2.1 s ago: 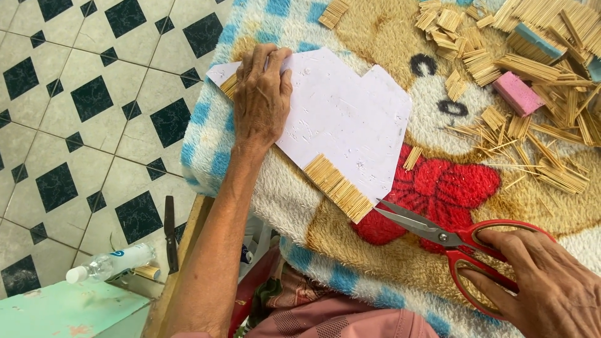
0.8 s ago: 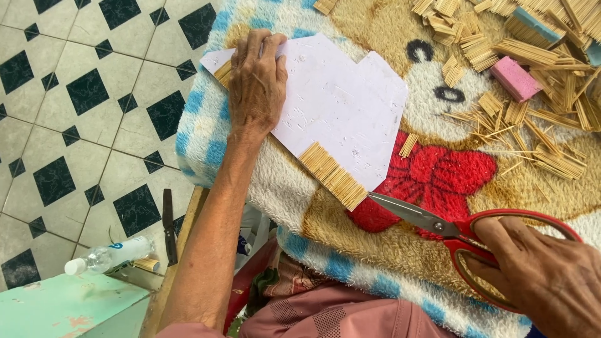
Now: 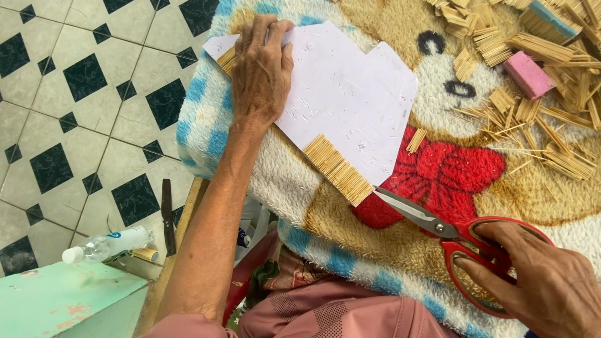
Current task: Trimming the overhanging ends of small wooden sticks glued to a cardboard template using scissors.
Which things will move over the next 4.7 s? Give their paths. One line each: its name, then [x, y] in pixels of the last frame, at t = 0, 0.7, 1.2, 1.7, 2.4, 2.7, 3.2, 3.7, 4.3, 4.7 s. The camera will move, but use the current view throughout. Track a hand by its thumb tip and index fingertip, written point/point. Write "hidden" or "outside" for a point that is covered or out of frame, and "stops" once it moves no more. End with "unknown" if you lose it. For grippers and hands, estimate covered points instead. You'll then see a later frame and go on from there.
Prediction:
red-handled scissors: [453, 232] [452, 232] [447, 236] [449, 231] [443, 236] [441, 233] [434, 230] [425, 230] [422, 232] [429, 233]
right hand: [467, 270]/[483, 234] [472, 267]/[485, 232] [465, 273]/[477, 233] [466, 265]/[480, 232] [453, 270]/[466, 237] [452, 265]/[467, 235] [443, 262]/[456, 231] [435, 264]/[447, 234] [430, 262]/[444, 235] [440, 267]/[458, 238]

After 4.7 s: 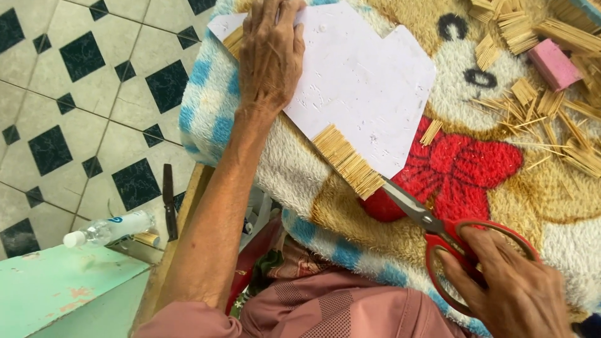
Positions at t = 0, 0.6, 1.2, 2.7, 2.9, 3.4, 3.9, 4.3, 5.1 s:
red-handled scissors: [438, 227] [439, 228] [429, 225] [438, 223] [442, 223] [466, 216] [465, 179] [467, 173] [493, 203]
right hand: [447, 262]/[468, 233] [448, 262]/[469, 234] [436, 257]/[451, 231] [448, 256]/[466, 229] [450, 257]/[469, 229] [482, 249]/[496, 220] [468, 192]/[482, 171] [371, 207]/[401, 164] [516, 262]/[532, 216]

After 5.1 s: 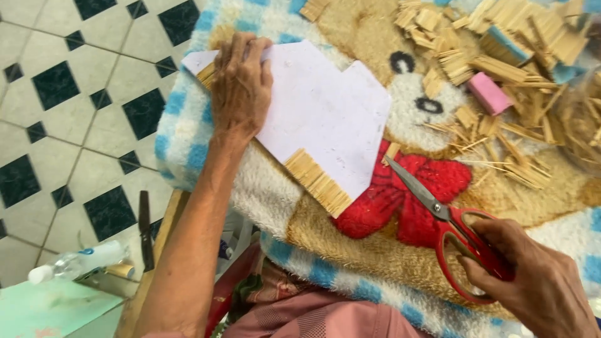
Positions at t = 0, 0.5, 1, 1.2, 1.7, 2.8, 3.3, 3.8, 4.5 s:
red-handled scissors: [447, 218] [433, 236] [433, 236] [432, 234] [429, 236] [406, 238] [403, 234] [401, 237] [398, 243]
right hand: [471, 271]/[481, 227] [441, 274]/[458, 232] [441, 271]/[458, 232] [441, 272]/[457, 234] [437, 271]/[453, 233] [420, 272]/[439, 233] [411, 266]/[430, 235] [407, 267]/[423, 238] [407, 272]/[419, 245]

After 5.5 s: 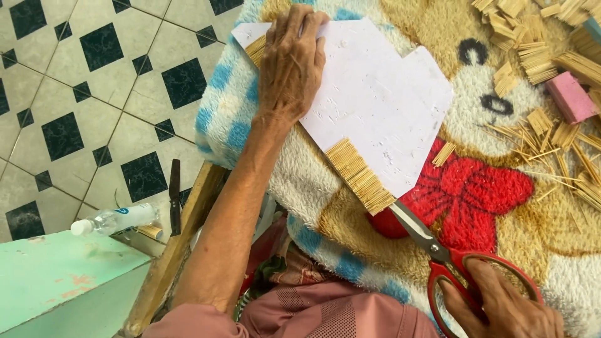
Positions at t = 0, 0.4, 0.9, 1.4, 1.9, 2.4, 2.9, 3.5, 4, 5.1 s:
red-handled scissors: [444, 257] [436, 249] [436, 246] [437, 246] [421, 236] [465, 236] [475, 176] stops
small panel of wooden sticks: [377, 196] [377, 196] [377, 196] [377, 196] [377, 196] [377, 196] [377, 196] [379, 196] [373, 195] [372, 213]
left hand: [322, 36]/[324, 19] [322, 37]/[324, 19] [326, 37]/[329, 20] [328, 37]/[330, 23] [324, 38]/[329, 21] [325, 40]/[326, 24] [323, 38]/[323, 17] [321, 38]/[321, 18] [320, 37]/[317, 10] [317, 38]/[316, 10]
right hand: [453, 287]/[472, 262] [440, 280]/[461, 254] [439, 281]/[460, 253] [441, 281]/[459, 254] [422, 273]/[434, 243] [476, 271]/[496, 249] [364, 223]/[395, 177] [368, 209]/[385, 184] [376, 186]/[385, 180] [375, 211]/[382, 205]

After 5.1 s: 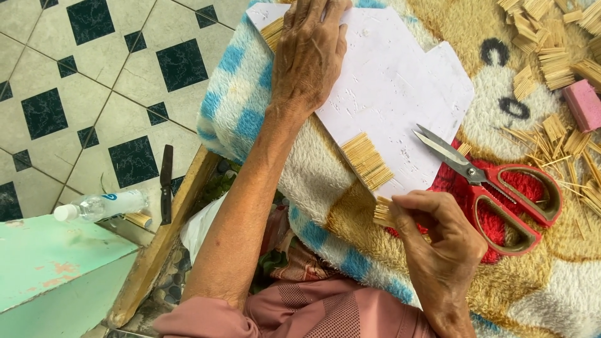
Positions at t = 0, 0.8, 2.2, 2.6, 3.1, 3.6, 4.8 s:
red-handled scissors: [483, 178] [483, 178] [479, 233] [467, 236] [471, 241] [474, 241] [468, 242]
white house-shaped cardboard template: [377, 98] [359, 105] [372, 105] [376, 101] stops
small panel of wooden sticks: [385, 212] [558, 62] [561, 121] stops
left hand: [342, 25]/outside [354, 26]/outside [353, 25]/[360, 1] [351, 25]/[356, 1] stops
right hand: [391, 210]/[400, 204] [577, 42]/[573, 38] [493, 276]/[514, 237] [485, 272]/[499, 243] [477, 282]/[503, 248] [482, 277]/[509, 250] [478, 278]/[504, 247]

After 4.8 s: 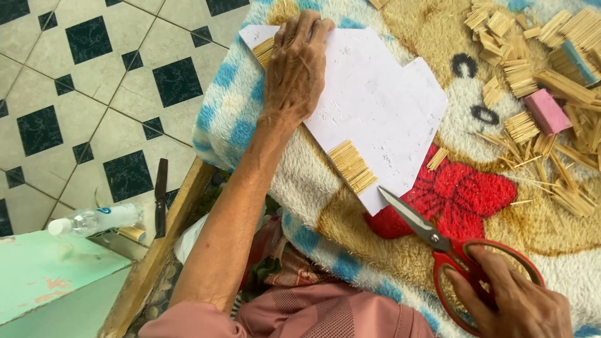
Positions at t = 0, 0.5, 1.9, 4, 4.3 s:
red-handled scissors: [446, 247] [448, 249] [458, 227] [526, 218] [526, 194]
white house-shaped cardboard template: [360, 112] [362, 112] [370, 101] [380, 101] [380, 101]
black knife: [161, 198] [161, 198] [161, 198] [164, 202] [157, 178]
left hand: [321, 44]/[329, 25] [321, 45]/[329, 23] [336, 39]/[340, 17] [175, 219]/[163, 222] [172, 198]/[163, 198]
right hand: [456, 281]/[478, 250] [457, 286]/[478, 258] [464, 259]/[483, 230] [514, 242]/[549, 232] [522, 230]/[553, 226]

